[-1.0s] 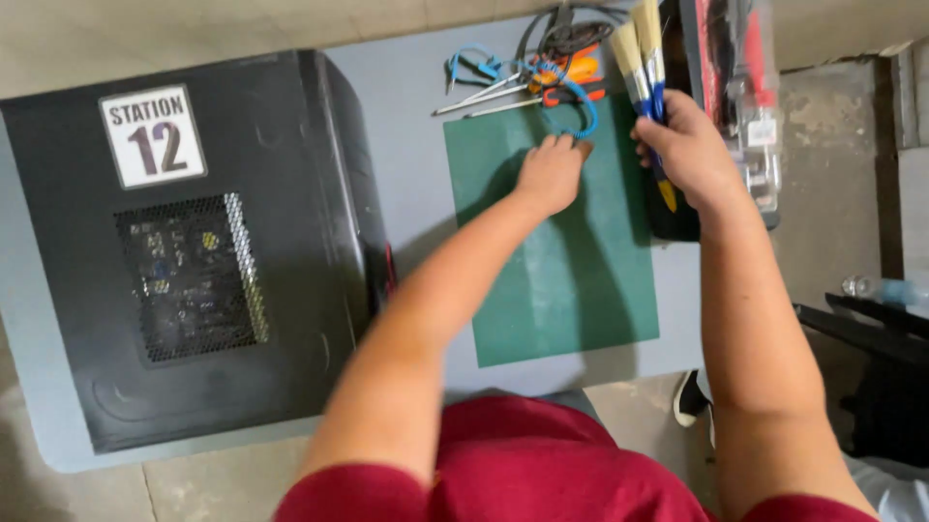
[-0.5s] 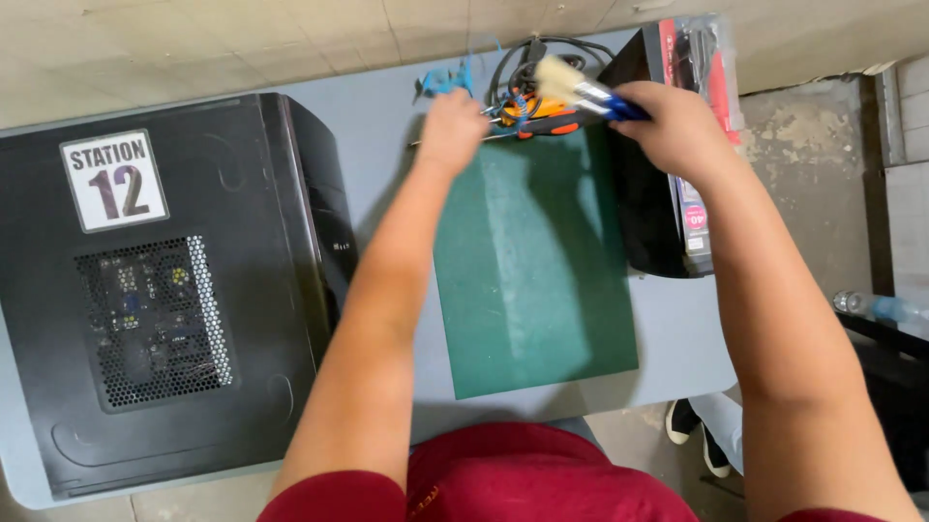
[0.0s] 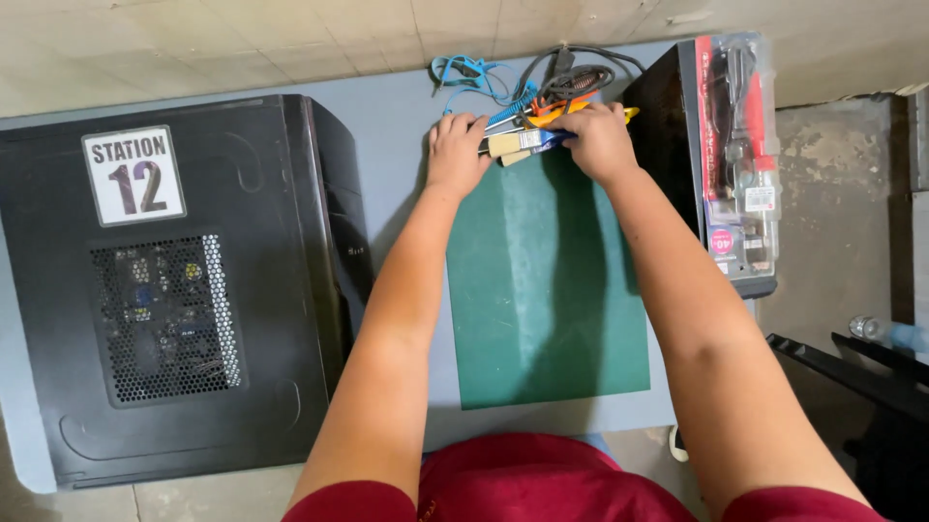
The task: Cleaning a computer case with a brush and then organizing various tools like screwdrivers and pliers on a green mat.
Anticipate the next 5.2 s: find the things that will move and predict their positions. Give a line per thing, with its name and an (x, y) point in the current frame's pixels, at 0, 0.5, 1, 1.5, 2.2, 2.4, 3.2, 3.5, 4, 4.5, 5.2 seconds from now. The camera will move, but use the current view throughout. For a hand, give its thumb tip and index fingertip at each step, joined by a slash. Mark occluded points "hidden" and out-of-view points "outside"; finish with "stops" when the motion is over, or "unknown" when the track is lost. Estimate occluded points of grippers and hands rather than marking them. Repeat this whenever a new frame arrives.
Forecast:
pair of blue and yellow paintbrushes: (549, 138) (546, 142) (535, 130) (524, 128) stops
blue coiled anti-static strap: (479, 81) (475, 84) (491, 99) (484, 95) (475, 83) stops
left hand: (486, 156)/(484, 119) (493, 135)/(481, 95) (475, 114)/(478, 101) (503, 137)/(482, 93) (497, 142)/(477, 96) (501, 143)/(475, 94) (474, 118)/(420, 94) (448, 178)/(407, 130) outside outside/(51, 376) (9, 422)/(43, 383)
right hand: (565, 142)/(551, 126) (561, 133)/(549, 132) (551, 129)/(546, 117) (546, 121)/(538, 114) (540, 137)/(559, 109) (544, 136)/(567, 107) (541, 134)/(558, 106) (477, 186)/(484, 177) (411, 291)/(435, 246) (321, 365)/(350, 329) (331, 357)/(359, 334)

